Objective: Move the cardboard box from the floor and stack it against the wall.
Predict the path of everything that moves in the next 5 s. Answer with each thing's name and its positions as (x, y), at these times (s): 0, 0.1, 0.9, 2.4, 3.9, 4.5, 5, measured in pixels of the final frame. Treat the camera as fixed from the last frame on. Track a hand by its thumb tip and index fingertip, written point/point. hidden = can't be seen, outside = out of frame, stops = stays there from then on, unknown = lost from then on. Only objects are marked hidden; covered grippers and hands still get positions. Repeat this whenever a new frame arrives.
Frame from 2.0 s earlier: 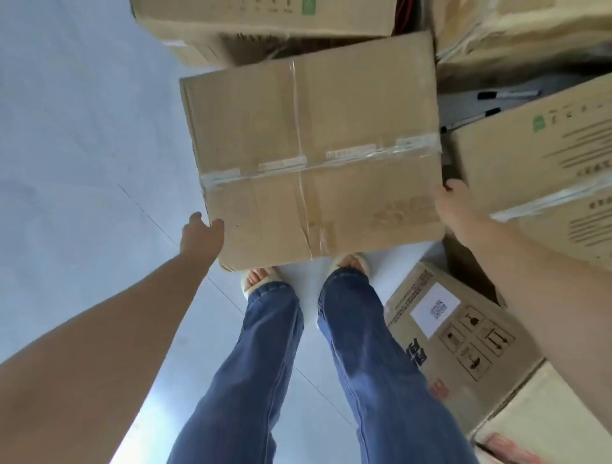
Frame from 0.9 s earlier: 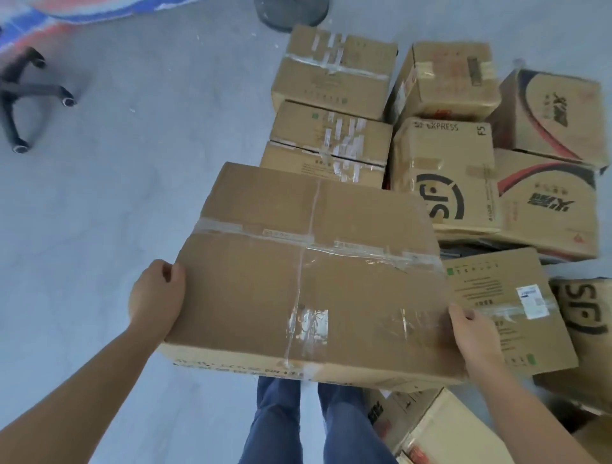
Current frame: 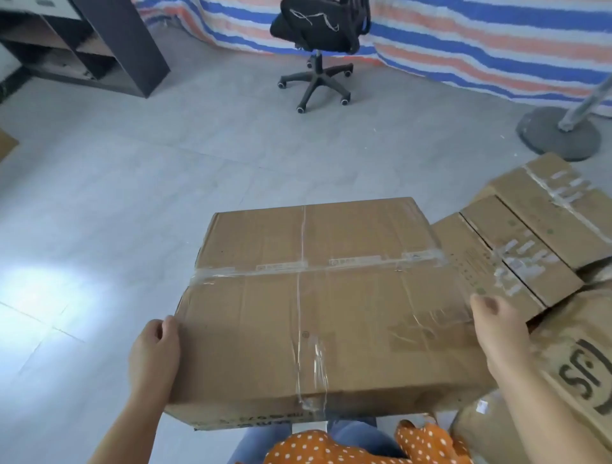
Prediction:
flat cardboard box with clear tape: (320, 306) (298, 303) (85, 295) outside outside outside outside
left hand: (164, 321)/(166, 344) (127, 333)/(132, 355) outside outside outside outside outside
right hand: (474, 294)/(471, 297) (435, 275)/(433, 281) (109, 210)/(119, 224) outside outside outside outside

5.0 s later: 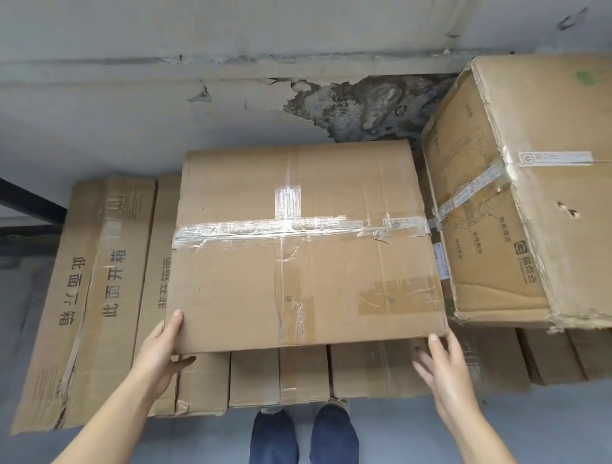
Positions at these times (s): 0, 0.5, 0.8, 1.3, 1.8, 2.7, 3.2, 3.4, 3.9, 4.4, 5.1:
flat cardboard box with clear tape: (304, 247) (315, 236) (313, 236) (325, 238) (325, 238) (325, 238) hidden hidden hidden hidden hidden
left hand: (180, 310)/(186, 311) (195, 309)/(198, 305) (194, 310)/(180, 309) outside outside unknown
right hand: (431, 336)/(443, 327) (439, 323)/(435, 325) (438, 325)/(440, 327) outside/(500, 451) outside unknown

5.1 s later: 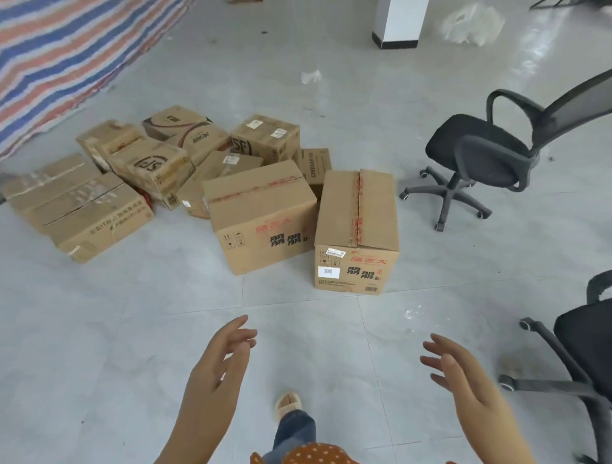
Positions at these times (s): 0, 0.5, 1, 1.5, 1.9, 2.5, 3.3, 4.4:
red-taped cardboard box with white barcode label: (357, 230) (357, 230) (357, 230) (353, 240) (362, 227) (368, 248) (374, 251) (311, 360)
left hand: (242, 343)/(252, 320) (312, 182)/(315, 180) (339, 199)/(339, 194) (324, 230)/(318, 236) (328, 219)/(323, 222) (336, 193)/(335, 203) (334, 203)/(335, 208) outside
right hand: (443, 358)/(427, 340) (438, 215)/(430, 204) (415, 202)/(411, 200) (391, 241)/(392, 243) (408, 226)/(405, 223) (408, 198)/(410, 204) (421, 199)/(420, 205) (371, 275)/(362, 280)

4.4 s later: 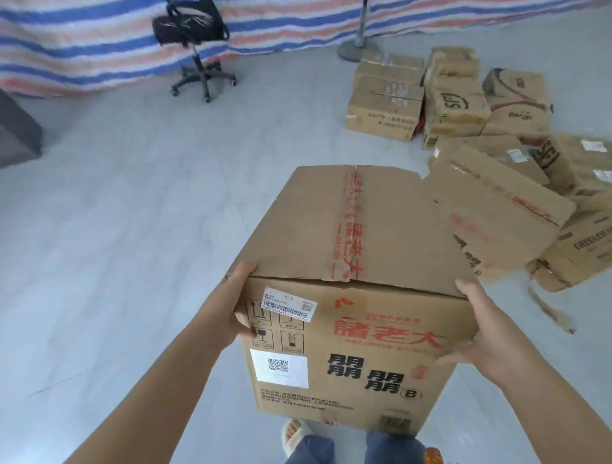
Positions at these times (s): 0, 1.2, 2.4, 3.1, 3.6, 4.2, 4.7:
red-taped cardboard box with white barcode label: (349, 292) outside hidden hidden hidden hidden hidden
left hand: (257, 265)/(260, 270) outside unknown
right hand: (452, 284)/(442, 283) outside unknown

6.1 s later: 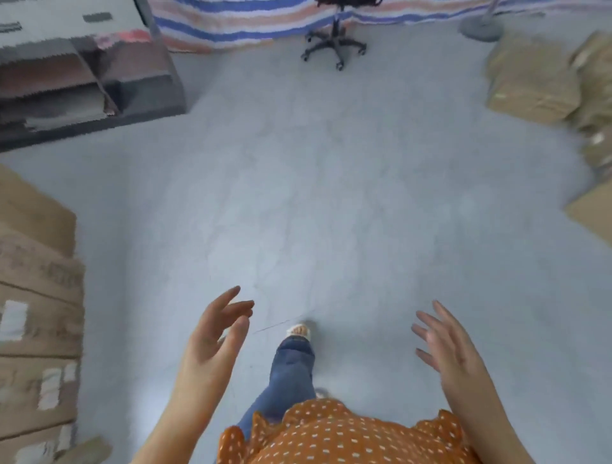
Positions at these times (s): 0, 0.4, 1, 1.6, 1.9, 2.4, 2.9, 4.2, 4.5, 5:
red-taped cardboard box with creased top: (593, 210) (593, 210) (593, 210) (593, 210) (593, 210) (593, 210) (593, 210) outside outside outside
left hand: (248, 314)/(246, 288) (339, 185)/(353, 170) (556, 137)/(577, 125) outside outside outside outside outside outside outside
right hand: (430, 332)/(429, 299) (483, 246)/(490, 230) outside outside outside outside outside outside outside outside

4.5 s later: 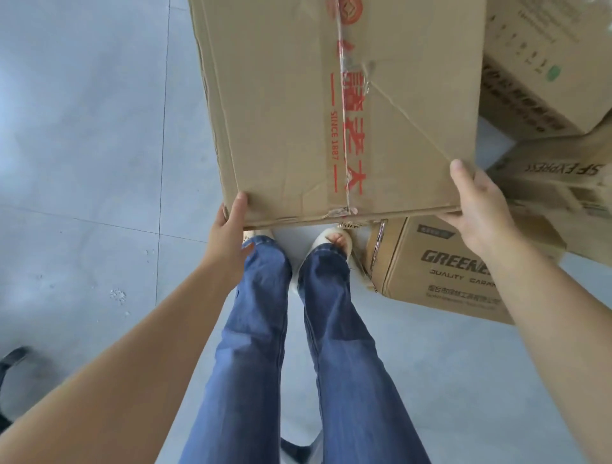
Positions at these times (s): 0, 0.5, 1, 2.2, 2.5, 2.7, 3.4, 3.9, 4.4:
red-taped cardboard box with creased top: (339, 110) (319, 74) (298, 43) hidden hidden hidden hidden hidden hidden
left hand: (245, 196)/(251, 199) outside/(69, 47) outside unknown
right hand: (452, 161)/(450, 157) outside/(534, 13) outside unknown

